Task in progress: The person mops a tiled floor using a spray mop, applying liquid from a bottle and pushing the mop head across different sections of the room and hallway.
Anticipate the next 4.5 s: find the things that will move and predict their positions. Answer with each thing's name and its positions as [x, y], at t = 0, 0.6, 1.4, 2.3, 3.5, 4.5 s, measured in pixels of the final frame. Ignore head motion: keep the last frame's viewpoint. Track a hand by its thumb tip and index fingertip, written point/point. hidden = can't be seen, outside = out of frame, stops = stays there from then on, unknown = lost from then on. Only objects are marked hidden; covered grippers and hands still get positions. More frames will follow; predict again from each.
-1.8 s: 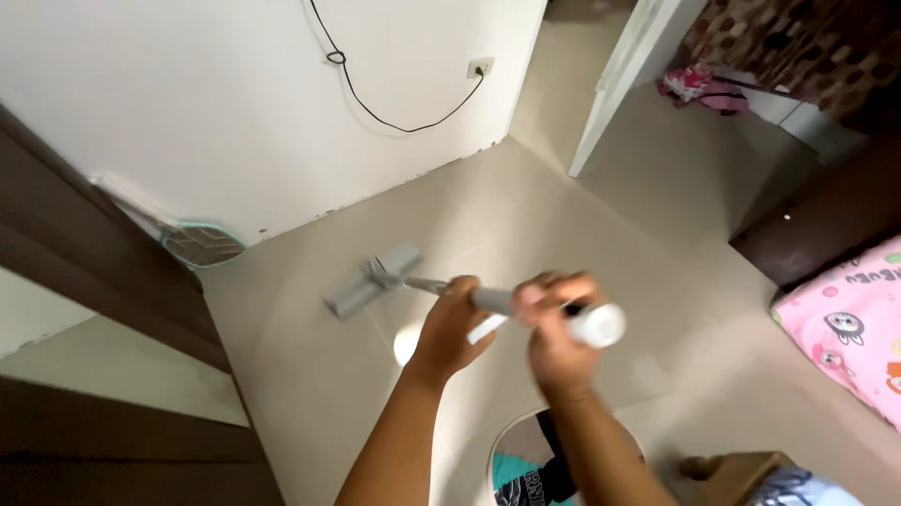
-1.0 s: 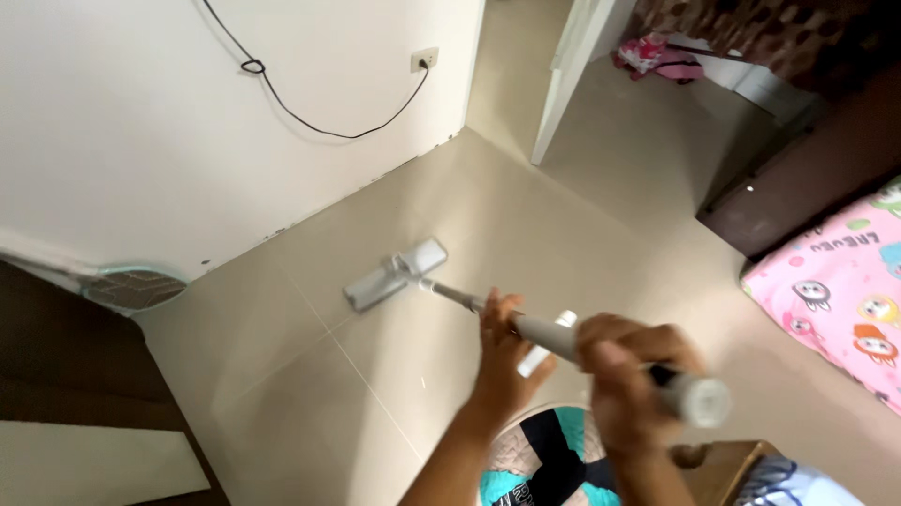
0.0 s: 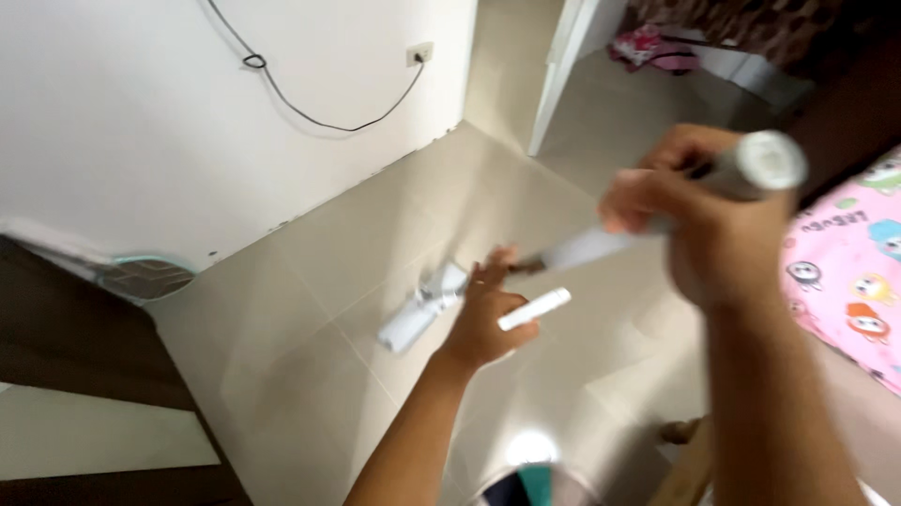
flat mop with white and steel handle: [549, 260] [828, 422] [473, 399] [528, 431] [355, 166] [418, 183]
white spray bottle: [518, 320] [743, 500] [450, 469] [491, 499] [398, 288] [445, 303]
left hand: [531, 327]/[526, 321] [797, 483]/[820, 447] [496, 438]/[497, 421] [533, 466]/[536, 446] [394, 235]/[389, 224] [443, 249]/[437, 251]
right hand: [630, 178]/[654, 189] outside [394, 390]/[426, 392] [636, 380]/[685, 398] outside outside

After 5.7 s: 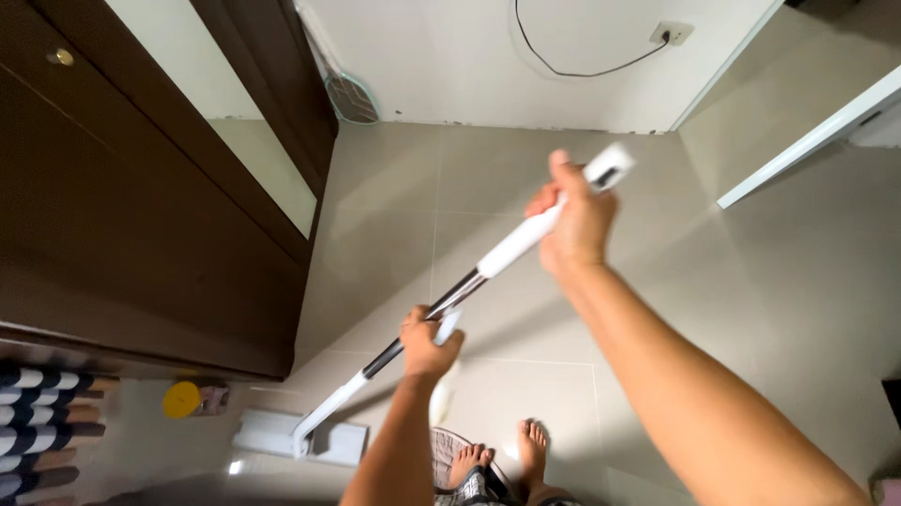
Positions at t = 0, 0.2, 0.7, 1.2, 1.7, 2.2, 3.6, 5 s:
flat mop with white and steel handle: [458, 292] [495, 260] [434, 292] [414, 330] [592, 230] [527, 236] [577, 215] [745, 140]
white spray bottle: [443, 379] [487, 337] [431, 358] [410, 374] [572, 273] hidden hidden [691, 225]
left hand: [458, 336]/[447, 330] [503, 303]/[493, 298] [447, 336]/[442, 329] [421, 373]/[414, 367] [587, 272]/[580, 266] [544, 271]/[533, 245] [603, 279]/[601, 256] [730, 202]/[728, 200]
right hand: [559, 153]/[563, 181] [640, 96]/[647, 137] [547, 116]/[554, 152] [498, 202]/[505, 222] [772, 94]/[784, 123] [546, 251]/[557, 256] [581, 224]/[601, 234] [867, 66]/[869, 80]

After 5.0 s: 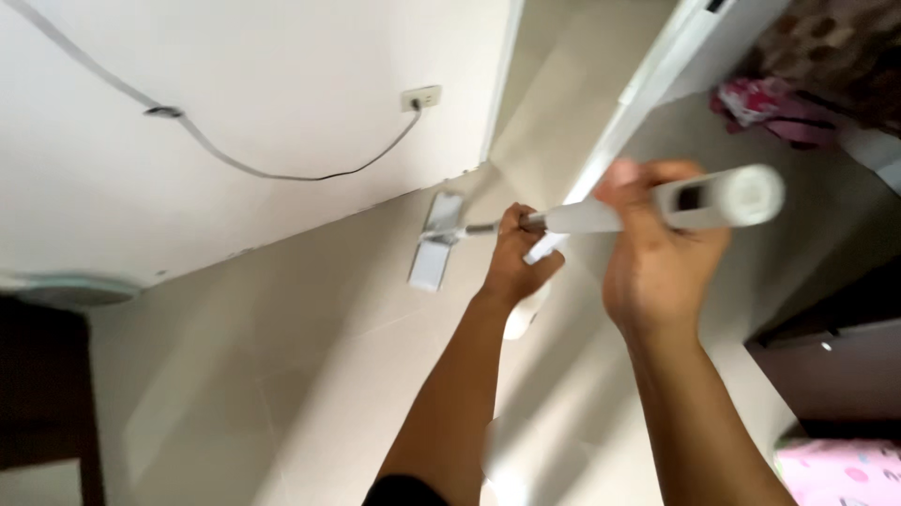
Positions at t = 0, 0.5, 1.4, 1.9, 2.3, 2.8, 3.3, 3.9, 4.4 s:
flat mop with white and steel handle: [535, 221] [575, 222] [469, 282] [339, 309] [385, 350] [654, 475] outside [733, 413] [726, 302]
white spray bottle: [527, 298] [549, 274] [407, 307] [305, 356] [379, 401] outside outside [634, 469] [606, 322]
left hand: [553, 259]/[550, 254] [579, 260]/[577, 246] [474, 319]/[485, 280] [362, 342]/[364, 308] [412, 376]/[410, 365] [666, 479]/[661, 473] outside [671, 475]/[666, 454] [635, 321]/[613, 315]
right hand: [627, 167]/[637, 181] [693, 198]/[675, 231] [507, 321]/[511, 329] [326, 344]/[330, 360] [407, 412]/[415, 426] outside outside [778, 451]/[776, 464] [771, 321]/[771, 330]

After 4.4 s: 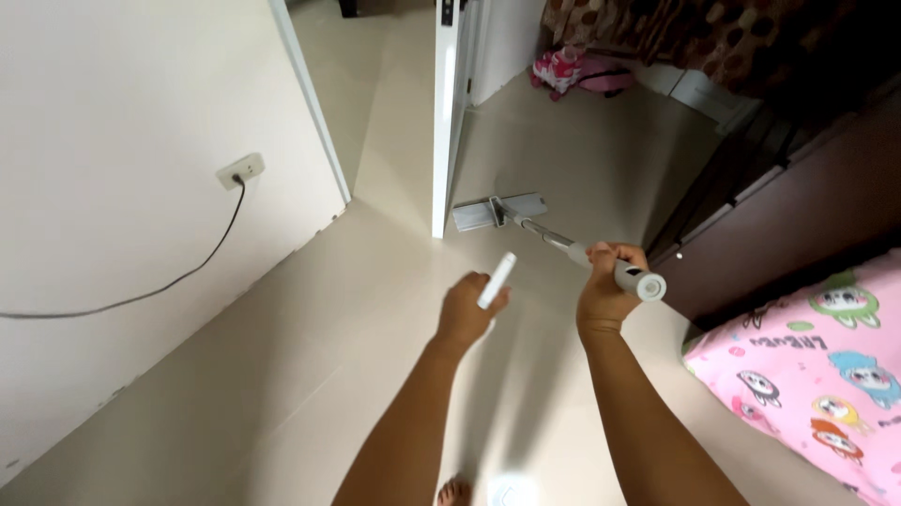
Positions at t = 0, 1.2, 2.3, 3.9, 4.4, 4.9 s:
flat mop with white and steel handle: [566, 247] [485, 73] [409, 46] hidden hidden [340, 41]
white spray bottle: [487, 302] [463, 85] [395, 202] [375, 89] [367, 98] [350, 132]
white door with black handle: [453, 98] outside [586, 50] stops
left hand: [509, 291]/[492, 294] [485, 40]/[481, 33] [419, 160]/[416, 157] [398, 29]/[381, 0] [391, 20]/[388, 24] [378, 69]/[352, 30]
right hand: [602, 249]/[605, 257] outside outside unknown

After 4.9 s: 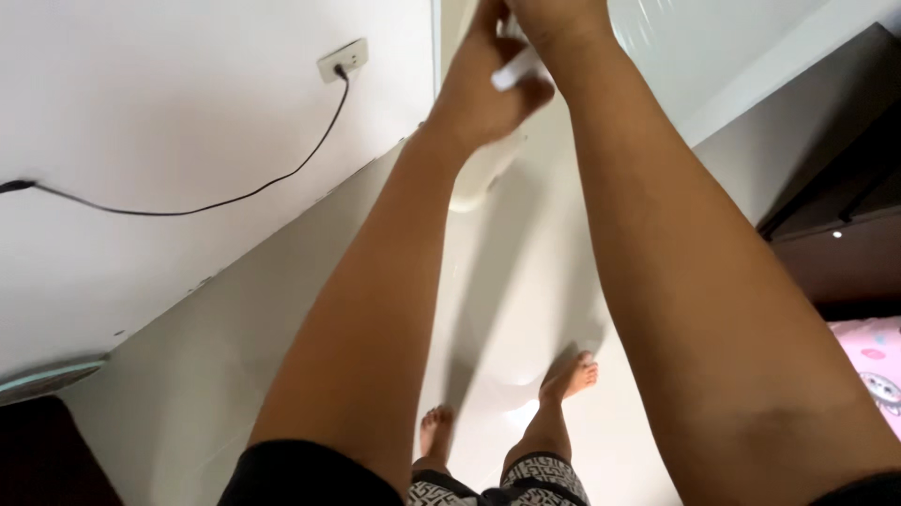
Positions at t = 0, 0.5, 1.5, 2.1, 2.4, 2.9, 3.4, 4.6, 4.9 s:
flat mop with white and steel handle: [510, 25] [600, 109] [761, 247] [809, 296] [806, 279] [686, 242] [604, 206] [745, 117] [754, 125]
white spray bottle: [486, 155] [467, 214] [663, 346] [703, 380] [705, 366] [626, 325] [566, 278] [618, 197] [639, 182]
left hand: [554, 82]/[529, 11] [507, 152]/[492, 143] [732, 300]/[719, 223] [774, 342]/[770, 285] [777, 328]/[772, 267] [712, 263]/[681, 181] [637, 211]/[610, 150] [686, 176]/[690, 130] [694, 170]/[700, 127]

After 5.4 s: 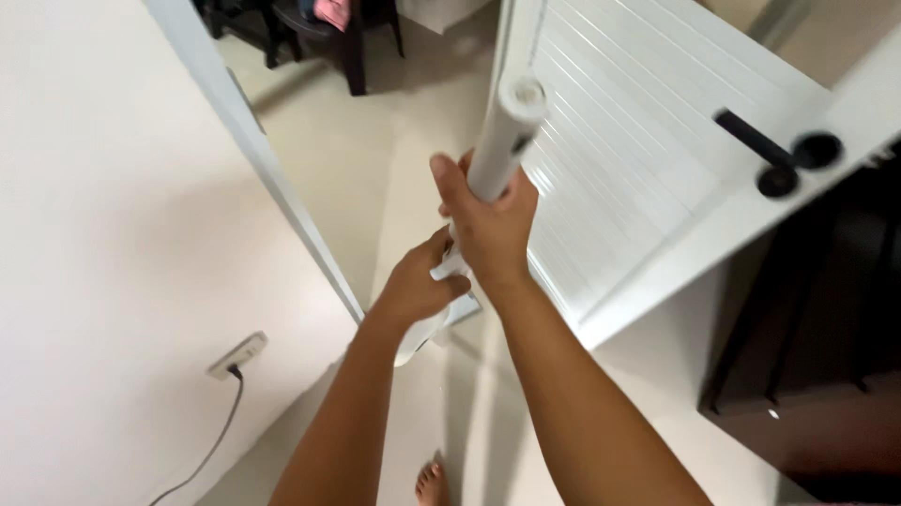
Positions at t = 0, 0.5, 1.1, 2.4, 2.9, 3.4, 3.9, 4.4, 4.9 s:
flat mop with white and steel handle: [462, 239] [407, 213] [91, 138] [391, 105] [382, 106] [304, 73] [241, 26] [238, 30] [303, 51]
white spray bottle: [427, 320] [335, 258] outside [336, 141] [353, 148] [306, 131] [260, 117] [279, 100] [337, 123]
left hand: [466, 285]/[454, 228] [383, 214]/[376, 181] outside [343, 67]/[328, 45] [354, 112]/[339, 105] [309, 85]/[289, 68] [264, 89]/[255, 76] [299, 84]/[297, 74] [357, 99]/[357, 86]
right hand: [441, 160]/[460, 177] [330, 109]/[359, 117] outside outside [349, 91]/[366, 96] [264, 22]/[280, 29] outside outside outside

